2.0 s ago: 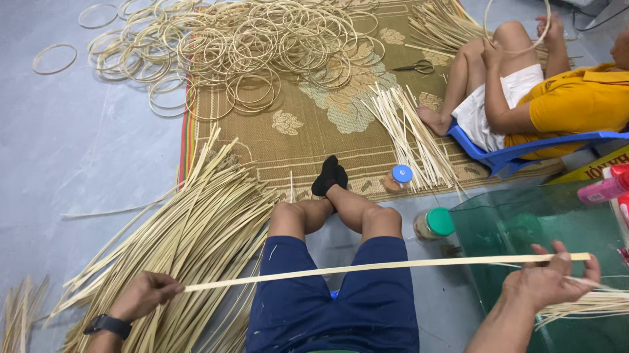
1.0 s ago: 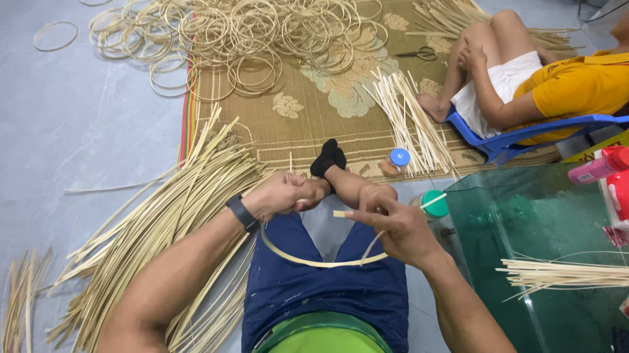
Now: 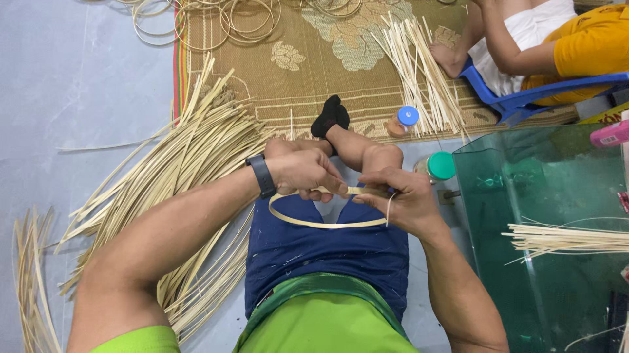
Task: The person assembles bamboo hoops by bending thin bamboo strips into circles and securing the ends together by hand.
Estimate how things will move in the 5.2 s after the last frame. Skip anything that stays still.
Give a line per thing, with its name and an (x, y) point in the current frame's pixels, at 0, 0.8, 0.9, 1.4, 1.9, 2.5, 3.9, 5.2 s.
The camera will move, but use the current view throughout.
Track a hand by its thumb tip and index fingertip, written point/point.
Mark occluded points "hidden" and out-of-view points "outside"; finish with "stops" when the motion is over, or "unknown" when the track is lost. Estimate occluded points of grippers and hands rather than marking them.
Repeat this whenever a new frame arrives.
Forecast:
flat bamboo hoop strip: (332, 226) (362, 97) (364, 99) (401, 156) (337, 132) (422, 219) (351, 117) (352, 98)
thin pale binding strip: (389, 206) (372, 160) (367, 162) (354, 160) (333, 157) (358, 215) (336, 199) (336, 154)
left hand: (346, 191)/(338, 200) (323, 150)/(335, 152) (323, 151)/(336, 154) (351, 182)/(356, 191) (347, 188)/(350, 184) (364, 237)/(368, 240) (314, 169)/(323, 169) (281, 167)/(288, 169)
right hand: (359, 201)/(364, 179) (382, 164)/(384, 169) (377, 165)/(381, 168) (356, 151)/(355, 154) (346, 183)/(353, 178) (344, 205)/(341, 207) (339, 221)/(337, 218) (303, 159)/(289, 159)

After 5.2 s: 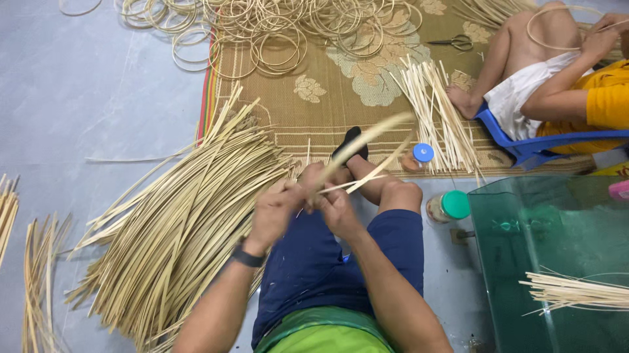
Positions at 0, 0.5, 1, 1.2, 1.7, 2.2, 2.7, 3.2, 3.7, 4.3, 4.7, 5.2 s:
flat bamboo hoop strip: (374, 132) (294, 247) (296, 251) (292, 261) (309, 273) (396, 200) (397, 196) (451, 234) (359, 307) (351, 325) (354, 322) (352, 270)
thin pale binding strip: (354, 183) (340, 202) (335, 206) (338, 218) (347, 226) (358, 217) (351, 226) (347, 166) (359, 226) (368, 200) (360, 202) (398, 169)
left hand: (302, 192)/(308, 195) (323, 209)/(326, 208) (331, 212)/(330, 215) (329, 209)/(328, 216) (336, 207)/(328, 220) (348, 203)/(352, 199) (346, 192)/(348, 188) (347, 186)/(343, 192) (332, 186)/(336, 198) (346, 179)/(348, 212) (341, 173)/(340, 207) (311, 150)/(311, 169)
right hand: (322, 186)/(309, 185) (330, 223)/(325, 212) (339, 208)/(339, 207) (342, 213)/(347, 213) (337, 229)/(341, 217) (362, 204)/(353, 218) (348, 236)/(357, 253) (351, 158)/(353, 166) (367, 229)/(365, 227) (336, 218)/(345, 203) (336, 209)/(358, 207) (417, 159)/(401, 179)

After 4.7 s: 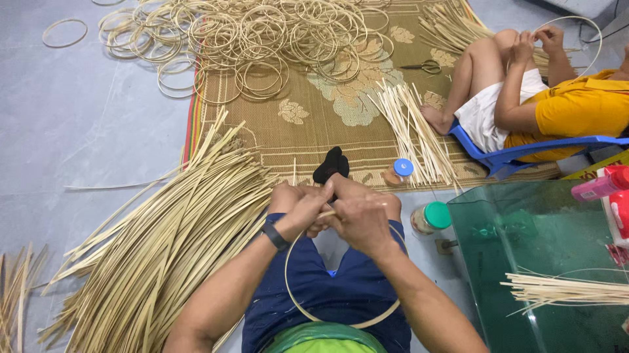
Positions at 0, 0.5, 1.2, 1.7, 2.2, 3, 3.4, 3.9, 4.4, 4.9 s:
flat bamboo hoop strip: (344, 327) (340, 277) (333, 221) (339, 241) (336, 222) hidden hidden hidden hidden hidden
flat bamboo hoop strip: hidden hidden hidden hidden hidden hidden hidden hidden (242, 218) (405, 233)
thin pale binding strip: (344, 211) (377, 179) (396, 159) (386, 150) (388, 135) (400, 216) (399, 221) (401, 223) (419, 199) (568, 255)
left hand: (325, 184)/(325, 216) (296, 165)/(297, 183) (270, 144)/(276, 159) (307, 131)/(297, 146) (288, 125)/(288, 140) (266, 209)/(256, 211) (224, 224)/(219, 218) (208, 212)/(208, 212) (297, 206)/(303, 203) (202, 229)/(204, 232)
right hand: (322, 218)/(342, 216) (394, 169)/(381, 188) (408, 162)/(385, 165) (392, 140)/(402, 164) (394, 139)/(397, 158) (389, 214)/(395, 220) (390, 219)/(401, 227) (392, 221)/(401, 229) (387, 198)/(391, 191) (555, 235)/(599, 239)

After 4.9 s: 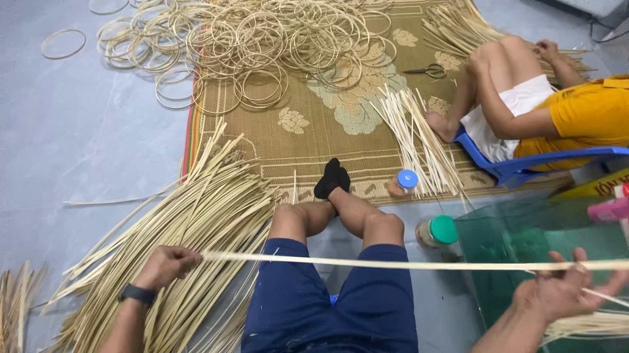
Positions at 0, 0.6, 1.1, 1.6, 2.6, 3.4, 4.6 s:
flat bamboo hoop strip: (413, 266) (386, 271) (335, 295) (331, 291) (374, 170) (373, 183) (428, 307)
thin pale binding strip: (590, 291) (573, 259) (376, 266) (370, 278) (378, 231) (354, 231) (369, 282)
left hand: (200, 258)/(203, 261) (184, 213)/(188, 209) (322, 228)/(324, 235) (338, 258)/(337, 264) (325, 222)/(336, 223) (332, 227)/(340, 223) (373, 315)/(377, 319)
right hand: (575, 270)/(625, 276) (534, 244)/(583, 231) (394, 254)/(364, 245) (369, 267)/(354, 262) (389, 240)/(390, 231) (359, 232)/(361, 235) (365, 236)/(355, 244)

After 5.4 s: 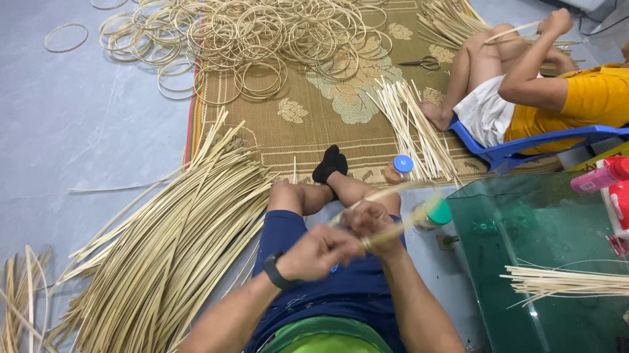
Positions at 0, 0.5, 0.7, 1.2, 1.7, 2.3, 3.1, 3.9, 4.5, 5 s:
flat bamboo hoop strip: (405, 224) (360, 190) (343, 166) (361, 301) (342, 293) (239, 241) (267, 270) (346, 184) (384, 211) (386, 209)
thin pale binding strip: (362, 235) (332, 224) (316, 234) (294, 232) (309, 222) (322, 222) (325, 233) (345, 208) (347, 218) (347, 220)
left hand: (350, 253)/(360, 257) (325, 226)/(338, 212) (314, 216)/(312, 201) (293, 238)/(294, 236) (304, 222)/(305, 225) (318, 222)/(321, 224) (320, 220)/(325, 227) (308, 194)/(311, 190) (338, 217)/(343, 210) (339, 218)/(344, 212)
right hand: (372, 211)/(365, 219) (337, 233)/(338, 226) (322, 213)/(317, 215) (296, 224)/(297, 223) (314, 232)/(314, 227) (323, 223)/(325, 226) (325, 235)/(327, 236) (381, 214)/(369, 220) (348, 215)/(348, 233) (345, 221)/(350, 236)

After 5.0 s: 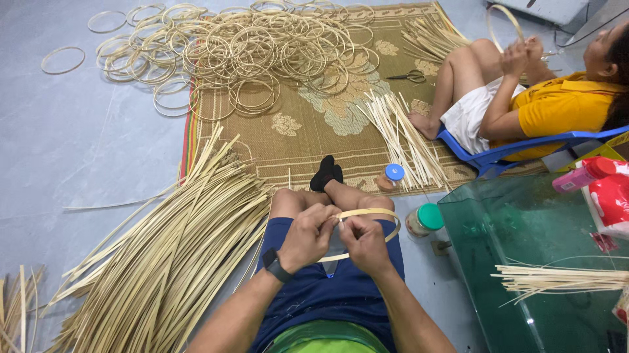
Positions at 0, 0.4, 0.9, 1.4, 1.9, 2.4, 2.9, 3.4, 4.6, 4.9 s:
flat bamboo hoop strip: (378, 211) (376, 196) (345, 321) (340, 329) (340, 328) (338, 324) (327, 251) (331, 283) (335, 241) (337, 240)
thin pale binding strip: (341, 224) (343, 211) (329, 221) (315, 226) (314, 227) (352, 202) (388, 179) (365, 179) (392, 160) (388, 159)
left hand: (333, 221)/(338, 215) (334, 220)/(334, 221) (322, 219)/(327, 226) (313, 211)/(308, 236) (309, 203)/(306, 237) (306, 211)/(301, 233) (258, 174)/(268, 188) (299, 166)/(302, 182) (291, 142)/(296, 157) (290, 143)/(296, 158)
right hand: (340, 225)/(345, 238) (340, 196)/(352, 202) (326, 238)/(341, 216) (310, 231)/(329, 224) (305, 232)/(326, 226) (336, 214)/(354, 222) (397, 185)/(376, 186) (371, 176)/(383, 200) (404, 163)/(383, 178) (403, 165)/(384, 178)

